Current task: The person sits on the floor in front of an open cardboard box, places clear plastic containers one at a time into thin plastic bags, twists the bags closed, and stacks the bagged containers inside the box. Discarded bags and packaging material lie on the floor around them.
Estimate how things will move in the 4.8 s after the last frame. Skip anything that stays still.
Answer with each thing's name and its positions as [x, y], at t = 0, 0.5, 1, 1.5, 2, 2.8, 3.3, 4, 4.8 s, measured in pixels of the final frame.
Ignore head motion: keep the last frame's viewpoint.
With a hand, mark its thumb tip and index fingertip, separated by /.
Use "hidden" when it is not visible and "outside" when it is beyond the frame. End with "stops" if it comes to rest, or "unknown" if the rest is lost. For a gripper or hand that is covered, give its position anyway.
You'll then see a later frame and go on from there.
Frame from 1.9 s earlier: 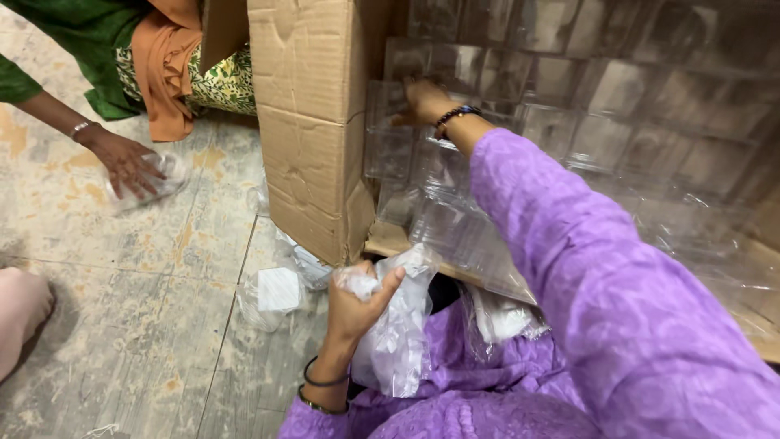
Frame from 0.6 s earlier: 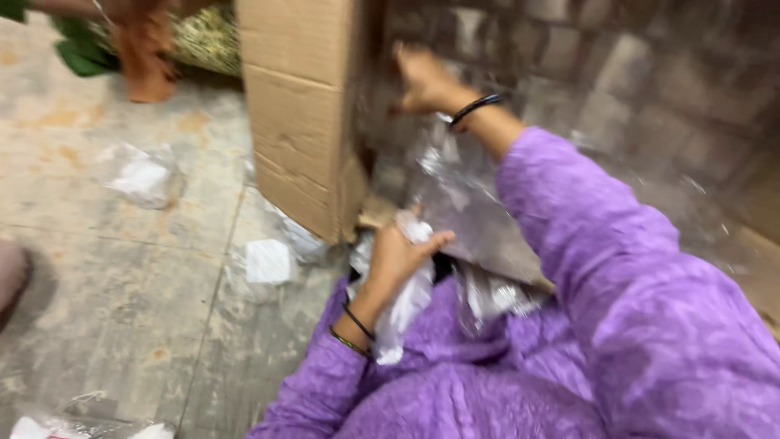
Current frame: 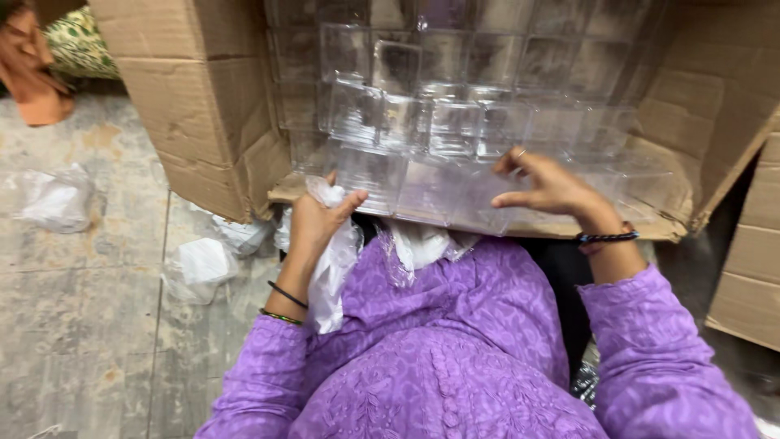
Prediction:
bunch of thin plastic bags: [333, 259] [290, 243] [292, 255] [368, 291] [382, 330] [359, 335] [373, 334] [381, 336] [327, 271]
clear plastic container: [347, 51] [349, 55] [354, 19] [457, 201] [441, 264] [427, 288] [436, 280] [428, 271] [550, 190]
left hand: [363, 194]/[335, 174] [293, 166]/[296, 158] [299, 175]/[298, 163] [395, 233]/[380, 161] [417, 287]/[408, 201] [415, 255]/[417, 214] [427, 293]/[412, 208] [435, 295]/[416, 217] [325, 193]/[317, 181]
right hand: [498, 205]/[505, 170] [357, 74]/[364, 24] [365, 55]/[388, 5] [488, 207]/[485, 189] [435, 294]/[457, 220] [425, 319]/[433, 230] [448, 305]/[450, 240] [438, 315]/[452, 250] [511, 169]/[558, 140]

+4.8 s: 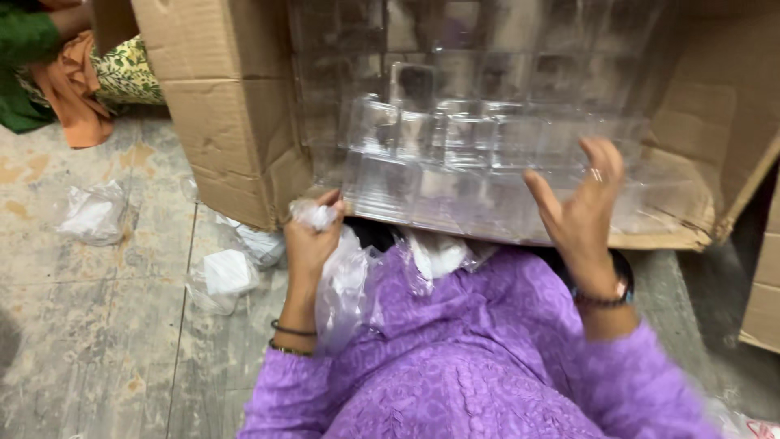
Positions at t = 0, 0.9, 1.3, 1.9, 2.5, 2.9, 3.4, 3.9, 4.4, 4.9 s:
bunch of thin plastic bags: [344, 280] [335, 162] [322, 161] [312, 141] [289, 279] [305, 259] [355, 276] [359, 312] [341, 331] [338, 247]
clear plastic container: hidden [577, 72] [638, 212] [617, 211] hidden hidden hidden hidden hidden hidden
clear plastic container: hidden [353, 96] [360, 129] [336, 70] [557, 197] [664, 209] [683, 222] stops
thin plastic bag: hidden hidden hidden hidden hidden hidden hidden [394, 299] [383, 305] [342, 192]
left hand: [343, 205]/[335, 193] [372, 126]/[353, 120] [366, 126]/[349, 121] [333, 66]/[310, 69] [311, 199]/[303, 186] [328, 193]/[313, 187] [408, 207]/[401, 192] [409, 240]/[395, 243] [384, 259]/[386, 268] [352, 152]/[348, 152]
right hand: [524, 179]/[569, 149] [560, 116]/[618, 53] [633, 240]/[673, 212] [627, 193]/[684, 173] [517, 218]/[578, 161] [634, 215]/[689, 198] [406, 285]/[427, 224] [440, 227]/[435, 231] [435, 224]/[432, 232] [413, 163]/[416, 164]

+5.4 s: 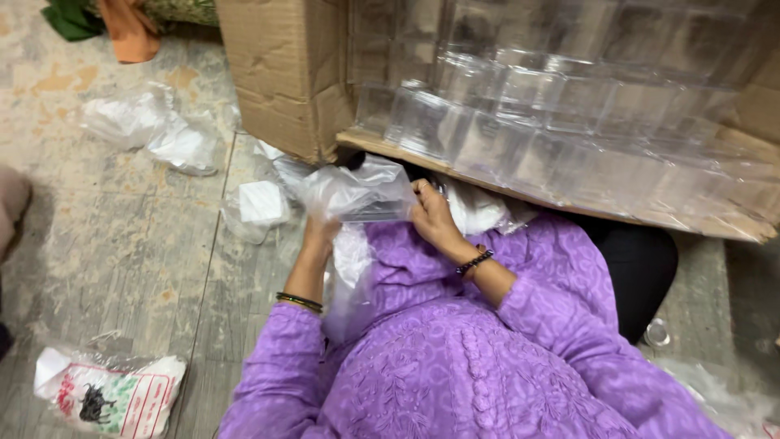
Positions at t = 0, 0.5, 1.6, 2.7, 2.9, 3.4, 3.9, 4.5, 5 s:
bunch of thin plastic bags: [347, 268] [297, 313] [373, 250] [405, 215] [384, 242] [316, 326] [292, 269] [348, 241] [433, 249]
clear plastic container: [366, 195] [275, 214] [250, 186] [250, 186] [250, 186] [250, 186] hidden hidden hidden
thin plastic bag: [351, 191] [268, 215] [241, 191] [241, 191] [241, 191] [241, 191] hidden hidden hidden
clear plastic container: hidden hidden hidden [480, 145] [436, 174] [394, 276] [254, 174] [261, 178] [261, 178]
thin plastic bag: hidden hidden [399, 232] [455, 172] [423, 189] [391, 273] [250, 184] stops
left hand: [357, 204]/[349, 198] [258, 224]/[277, 214] [392, 178]/[380, 187] [452, 118]/[451, 127] [404, 144]/[406, 162] [371, 245]/[378, 252] [230, 189]/[258, 190] [342, 167]/[356, 151] [467, 176]/[462, 164]
right hand: [408, 190]/[406, 193] [363, 204]/[361, 189] [428, 172]/[425, 177] [519, 139]/[518, 142] [477, 165]/[477, 167] [373, 202]/[380, 208] [382, 207]/[381, 187] [373, 206]/[372, 166] [494, 171]/[490, 166]

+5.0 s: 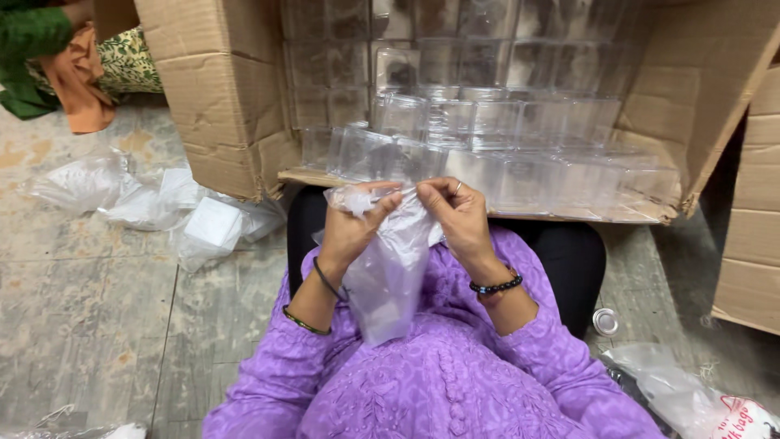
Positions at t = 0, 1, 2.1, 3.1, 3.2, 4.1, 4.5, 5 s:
bunch of thin plastic bags: [378, 268] [376, 302] [342, 315] [266, 293] [243, 287] [376, 286] [377, 282] [454, 241]
clear plastic container: hidden hidden [320, 261] [214, 218] [205, 213] [211, 206] stops
thin plastic bag: [399, 250] [423, 274] [341, 253] [216, 225] [211, 220] [214, 214] stops
thin plastic bag: hidden hidden hidden hidden hidden [411, 262] [431, 249] [505, 201]
left hand: [398, 197]/[395, 188] [402, 212]/[403, 226] [362, 231]/[371, 223] [247, 226]/[233, 250] [239, 229]/[219, 240] [404, 206]/[393, 206] [411, 207]/[421, 218] [487, 156]/[488, 155]
right hand: [424, 191]/[421, 187] [466, 249]/[465, 249] [420, 220]/[405, 214] [363, 234]/[366, 220] [366, 230]/[367, 213] [440, 189]/[436, 201] [474, 222]/[470, 222] [543, 178]/[548, 178]

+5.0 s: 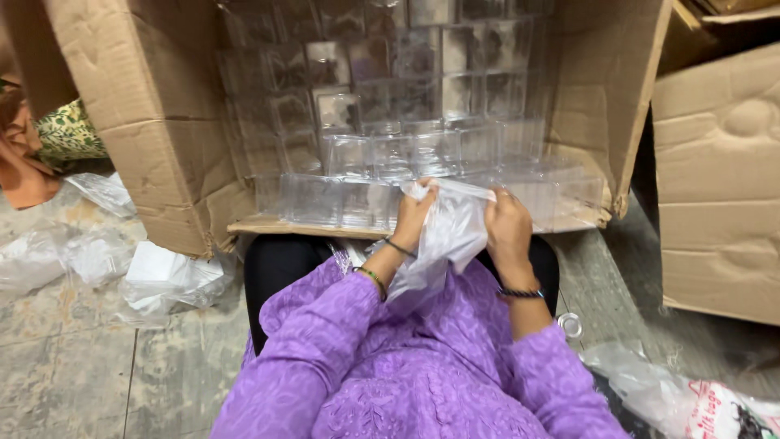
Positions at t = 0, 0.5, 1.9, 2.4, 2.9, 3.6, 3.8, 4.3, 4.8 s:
bunch of thin plastic bags: [417, 268] [388, 308] [343, 263] [411, 252] [321, 272] [355, 284] [353, 282] [340, 284] [352, 306]
clear plastic container: [461, 213] [413, 260] [208, 285] stops
thin plastic bag: [453, 226] [404, 266] [205, 290] stops
clear plastic container: hidden [578, 202] [580, 196] [564, 197] [444, 210] [400, 202] stops
left hand: [436, 184]/[438, 182] [399, 235]/[410, 234] [425, 225]/[417, 208] [481, 211]/[457, 204] [381, 208]/[375, 200] [381, 218]/[383, 214] [379, 221]/[377, 205] [391, 228]/[387, 241] [395, 242]/[384, 252]
right hand: [489, 198]/[494, 197] [459, 229]/[457, 235] [572, 194]/[622, 182] [537, 202]/[586, 175] [438, 221]/[463, 184] [408, 241]/[407, 231] [413, 234]/[427, 223] [416, 243]/[418, 231] [427, 238]/[428, 242]

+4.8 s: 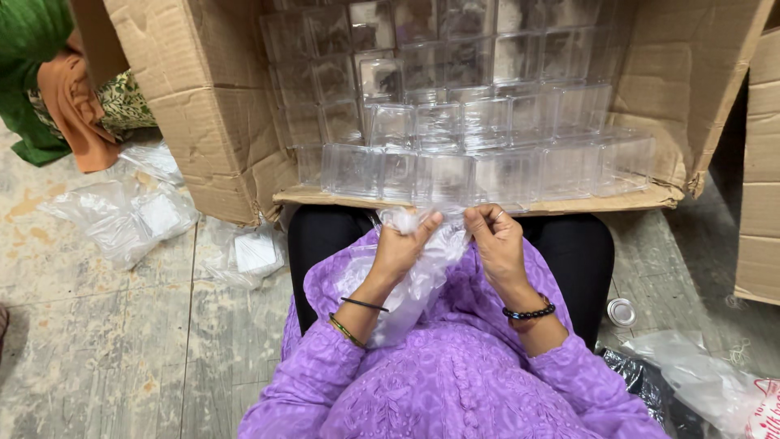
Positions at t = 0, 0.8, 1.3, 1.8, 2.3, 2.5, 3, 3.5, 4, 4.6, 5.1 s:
bunch of thin plastic bags: [390, 280] [390, 236] [397, 243] [345, 326] [255, 400] [281, 365] [353, 268] [390, 277] [405, 289] [448, 242] [422, 286]
clear plastic container: [442, 178] [455, 181] [441, 181] [363, 276] [236, 324] [250, 303] [236, 265] stops
thin plastic bag: [433, 254] [440, 192] [424, 194] [369, 266] [235, 321] [247, 307] [233, 268] stops
clear plastic container: hidden hidden hidden hidden hidden hidden hidden hidden [501, 181] [504, 181] [475, 274]
thin plastic bag: hidden hidden hidden hidden hidden hidden hidden [424, 249] [417, 283] [477, 191] [464, 265]
left hand: [436, 218]/[424, 227] [424, 161]/[428, 157] [407, 153]/[418, 161] [357, 246]/[375, 245] [207, 317]/[235, 317] [236, 295]/[253, 314] [341, 202]/[356, 188] [417, 195]/[416, 187] [435, 218]/[435, 243] [471, 162]/[472, 154] [447, 240]/[454, 242]
right hand: [470, 214]/[471, 219] [492, 166]/[500, 150] [473, 160]/[473, 162] [417, 221]/[415, 220] [407, 257]/[410, 256] [436, 251]/[438, 249] [388, 236]/[387, 203] [443, 207]/[440, 202] [471, 217]/[467, 227] [532, 163]/[532, 173] [491, 213]/[483, 216]

